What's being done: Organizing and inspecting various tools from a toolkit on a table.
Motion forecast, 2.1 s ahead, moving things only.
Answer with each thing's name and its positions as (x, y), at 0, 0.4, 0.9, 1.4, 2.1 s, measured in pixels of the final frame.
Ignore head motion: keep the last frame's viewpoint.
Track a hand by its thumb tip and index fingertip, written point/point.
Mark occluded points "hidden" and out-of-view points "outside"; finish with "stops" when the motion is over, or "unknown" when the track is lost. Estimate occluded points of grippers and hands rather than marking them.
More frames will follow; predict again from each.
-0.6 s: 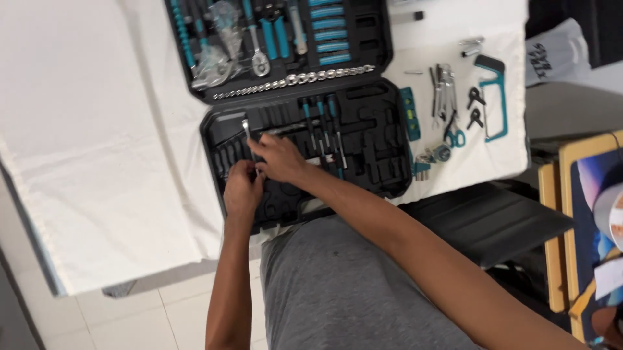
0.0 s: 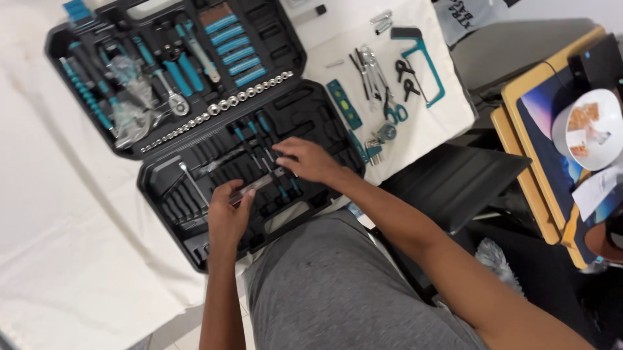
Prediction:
left hand: (252, 191)/(239, 182) (282, 172)/(270, 163) (306, 148)/(294, 140) (306, 141)/(293, 133) (303, 142)/(293, 135)
right hand: (279, 162)/(274, 147) (332, 124)/(330, 113) (365, 99)/(364, 91) (385, 76)/(388, 69) (382, 74)/(381, 72)

